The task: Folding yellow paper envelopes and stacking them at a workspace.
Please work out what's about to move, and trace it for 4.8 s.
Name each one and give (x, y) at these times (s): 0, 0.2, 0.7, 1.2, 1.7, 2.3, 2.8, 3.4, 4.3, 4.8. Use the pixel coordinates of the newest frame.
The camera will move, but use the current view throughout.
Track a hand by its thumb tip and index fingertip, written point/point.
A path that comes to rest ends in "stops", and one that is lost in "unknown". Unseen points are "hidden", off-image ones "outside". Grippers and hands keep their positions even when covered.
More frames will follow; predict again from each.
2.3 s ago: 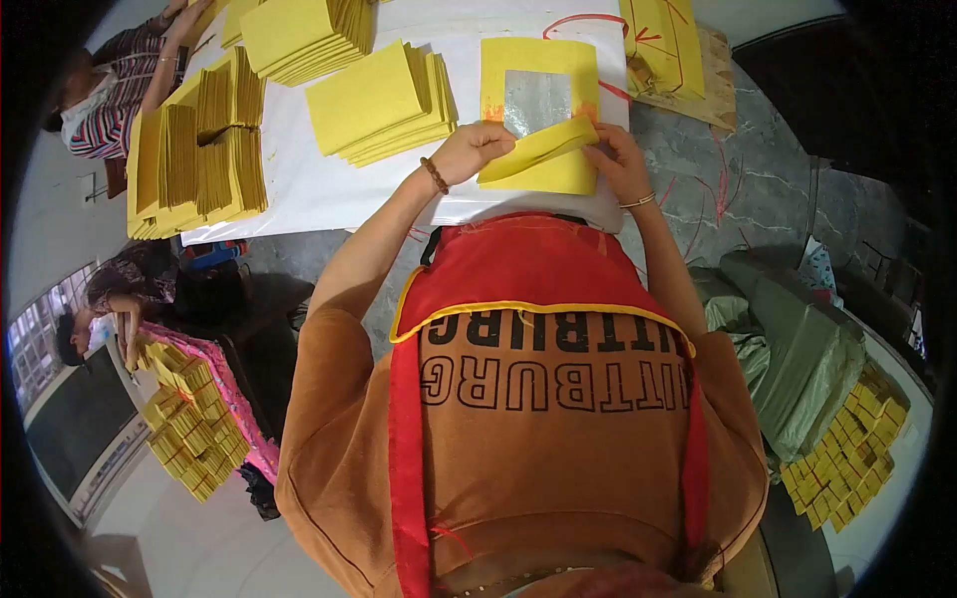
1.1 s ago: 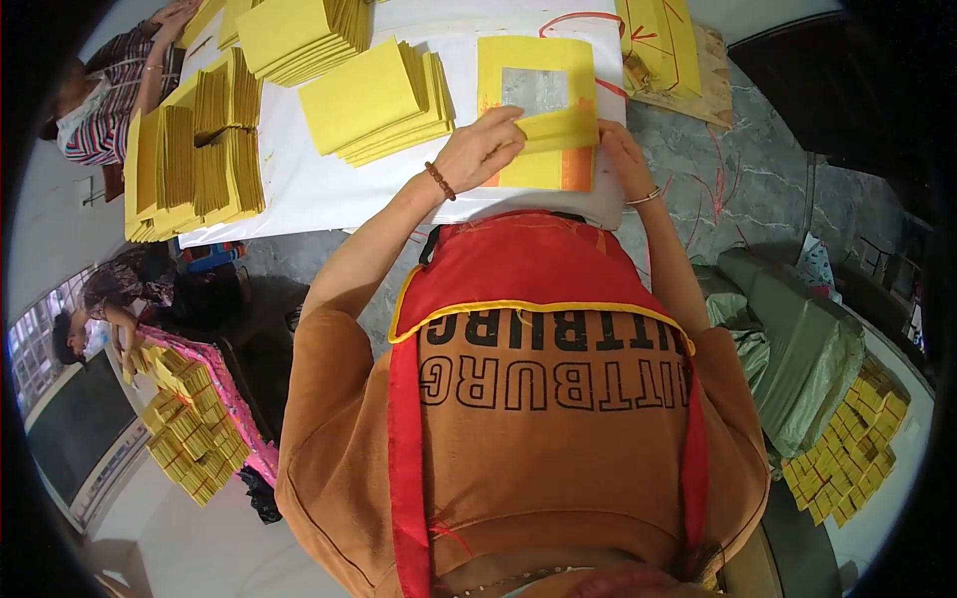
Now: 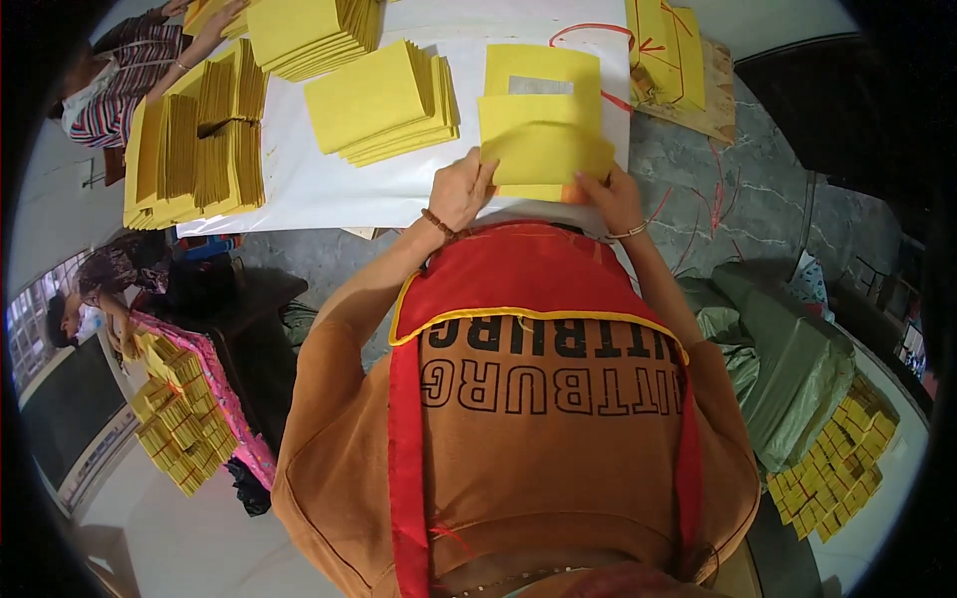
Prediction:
yellow paper envelope with silver foil: (544, 144) (542, 137) (542, 133) (540, 129) (542, 129) (484, 79) (375, 103) (370, 97) stops
yellow paper envelope with silver foil: hidden hidden hidden hidden hidden (531, 124) (531, 124) (531, 124) (543, 153) (543, 152)
left hand: (497, 165)/(487, 165) (495, 142)/(480, 149) (496, 130)/(479, 129) (552, 154)/(557, 118) (548, 167)/(550, 122) (482, 117)/(487, 68) (382, 139)/(392, 97) (392, 145)/(400, 83) (521, 164)/(519, 162) (517, 154)/(516, 157)
right hand: (577, 177)/(583, 172) (585, 151)/(586, 149) (589, 134)/(595, 142) (588, 132)/(595, 140) (553, 148)/(563, 114) (659, 114)/(641, 101) (618, 133)/(608, 125) (589, 156)/(591, 135) (593, 153)/(585, 147) (592, 159)/(588, 139)

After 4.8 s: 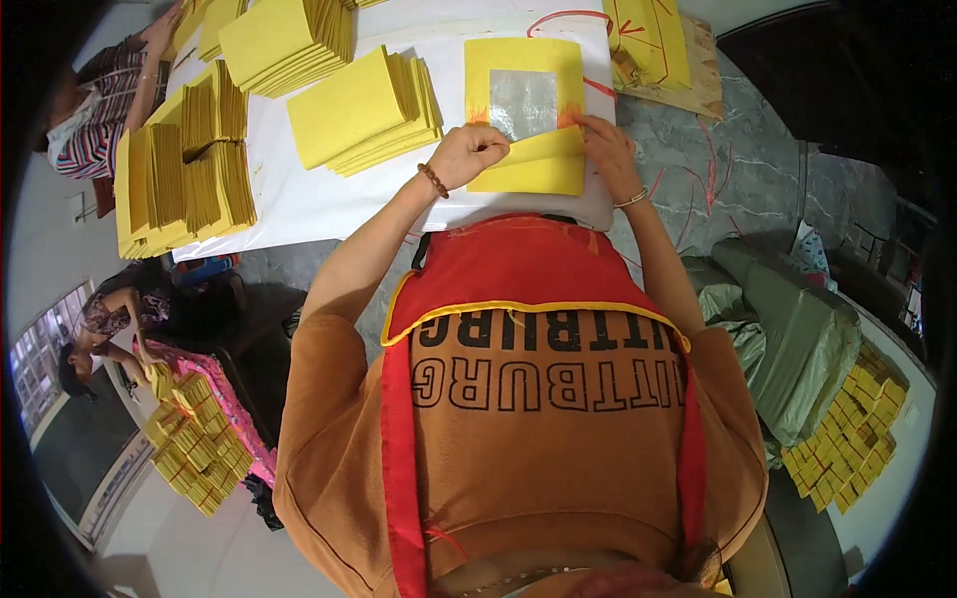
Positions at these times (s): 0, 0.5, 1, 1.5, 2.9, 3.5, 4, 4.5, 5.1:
left hand: (504, 149)/(502, 152) (508, 156)/(525, 146) (516, 193)/(533, 165) (516, 171)/(518, 166) (513, 174)/(515, 170) (521, 182)/(518, 173) (527, 182)/(525, 164) (522, 169)/(525, 159) (475, 155)/(495, 134)

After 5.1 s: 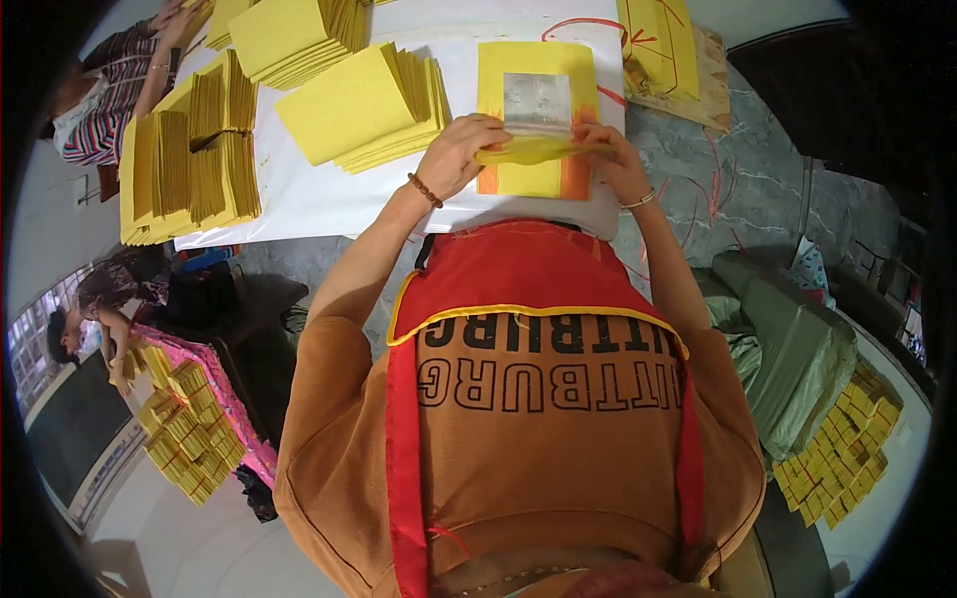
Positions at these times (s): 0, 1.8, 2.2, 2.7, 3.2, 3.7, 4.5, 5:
yellow paper envelope with silver foil: (344, 103) (344, 103) (344, 103) (344, 103) (344, 103) (344, 103) (363, 135) (348, 94)
yellow paper envelope with silver foil: (538, 147) (541, 134) (532, 139) (535, 133) (536, 131) (534, 134) (535, 141) (489, 180)
left hand: (482, 158)/(503, 139) (517, 150)/(481, 107) (513, 175)/(508, 145) (501, 131)/(477, 105) (490, 141)/(468, 109) (546, 179)/(550, 130) (536, 163)/(539, 149) (449, 196)/(473, 167)
right hand: (581, 160)/(582, 141) (568, 157)/(603, 116) (568, 157)/(585, 121) (571, 150)/(579, 126) (573, 141)/(585, 119) (572, 147)/(588, 118) (445, 129)/(411, 136) (400, 83)/(404, 83)

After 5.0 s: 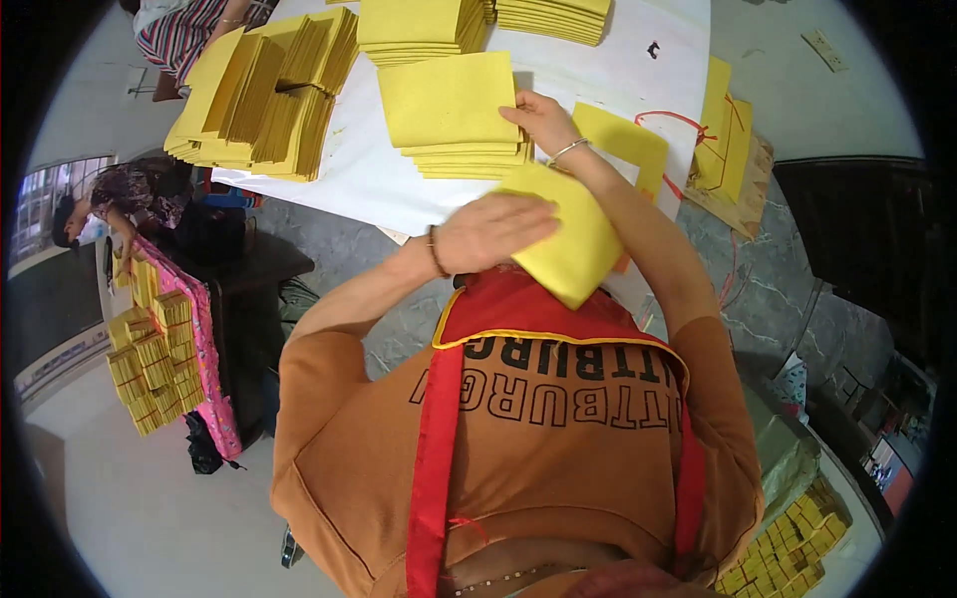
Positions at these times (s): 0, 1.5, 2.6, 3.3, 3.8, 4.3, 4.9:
yellow paper envelope with silver foil: (559, 232) (473, 115) hidden hidden hidden hidden hidden
stack of folded yellow envelopes: (458, 123) (474, 131) (487, 147) (481, 148) (480, 143) (472, 138) (486, 129)
left hand: (518, 233)/(551, 216) (446, 123)/(454, 121) (460, 198)/(425, 120) (437, 197)/(422, 183) (451, 183)/(397, 113) (449, 156)/(400, 105) (455, 123)/(441, 107)
right hand: (500, 110)/(501, 111) (511, 132)/(532, 102) (514, 203)/(554, 116) (520, 180)/(542, 116) (514, 180)/(536, 120) (501, 162)/(508, 124) (518, 129)/(533, 110)

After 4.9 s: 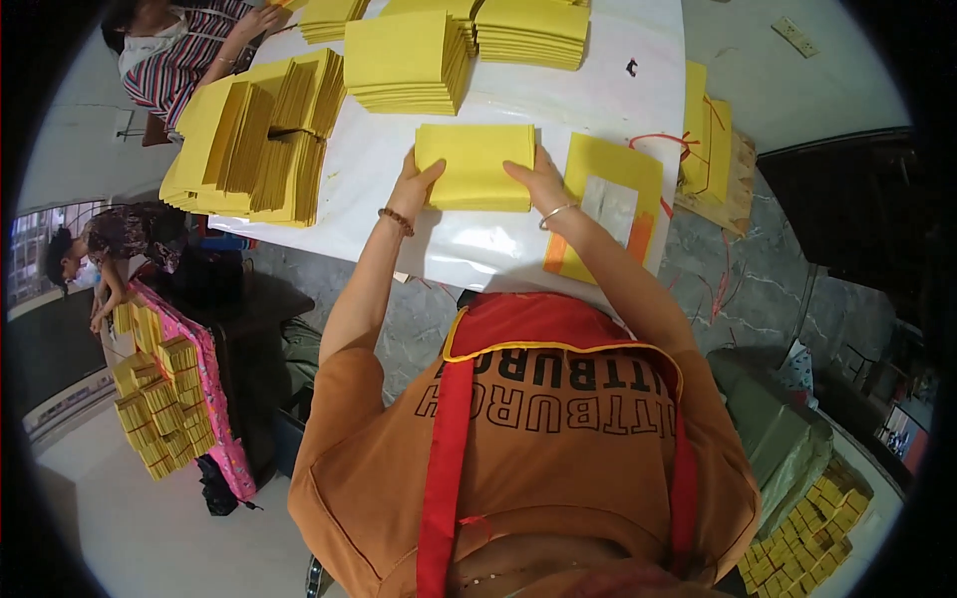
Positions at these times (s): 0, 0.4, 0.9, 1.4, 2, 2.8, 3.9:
stack of folded yellow envelopes: (476, 166) (519, 117) (524, 91) stops
yellow paper envelope with silver foil: (607, 208) (607, 208) (607, 208) (607, 208) (616, 228) (612, 227) (608, 255)
left hand: (444, 162)/(429, 146) (460, 109)/(453, 102) (474, 101)/(454, 95) (492, 125)/(448, 109) (561, 205)/(549, 172) (577, 287)/(605, 266) (582, 250)/(579, 249)
right hand: (506, 163)/(518, 141) (556, 103)/(550, 93) (555, 83)/(552, 78) (609, 89)/(606, 85) (637, 231)/(644, 208) (630, 226)/(645, 197) (652, 238)/(632, 225)

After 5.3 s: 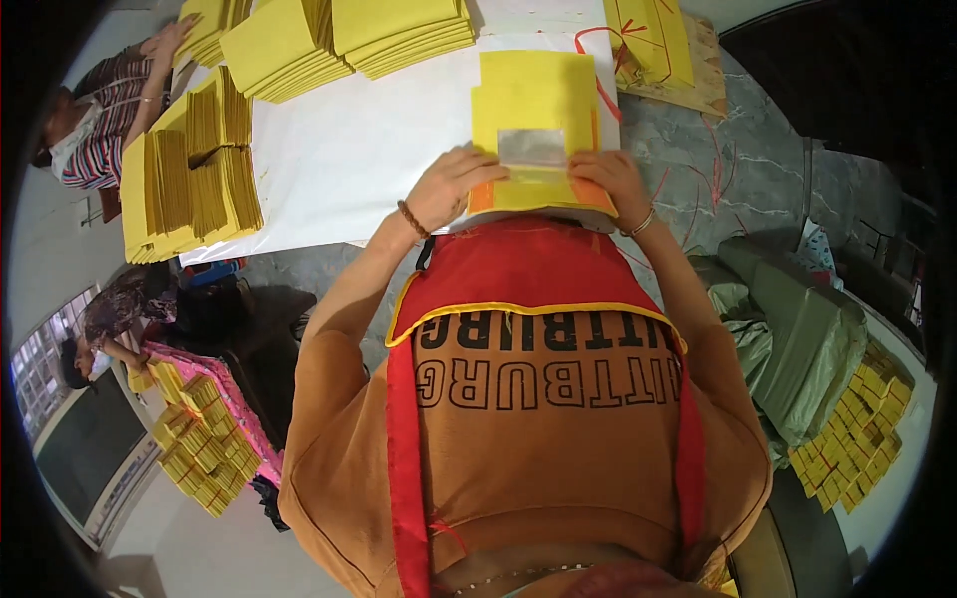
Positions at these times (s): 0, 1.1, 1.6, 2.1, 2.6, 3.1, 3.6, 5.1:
yellow paper envelope with silver foil: (534, 135) (528, 137) (530, 135) (528, 135) outside (401, 6) (402, 8) (388, 9)
yellow paper envelope with silver foil: (538, 70) (538, 70) (538, 70) (538, 70) (538, 70) (538, 70) (538, 70) (534, 113)
left hand: (475, 179)/(502, 170) (494, 142)/(475, 121) (547, 186)/(557, 145) (533, 172)/(544, 132) (395, 29)/outside (400, 37)/outside (424, 57)/outside (492, 132)/(486, 136)
right hand: (587, 180)/(578, 164) (576, 147)/(577, 131) (566, 151)/(569, 125) (557, 149)/(561, 113) (591, 149)/(594, 127) (582, 150)/(587, 130) (575, 152)/(578, 123) (574, 142)/(573, 125)

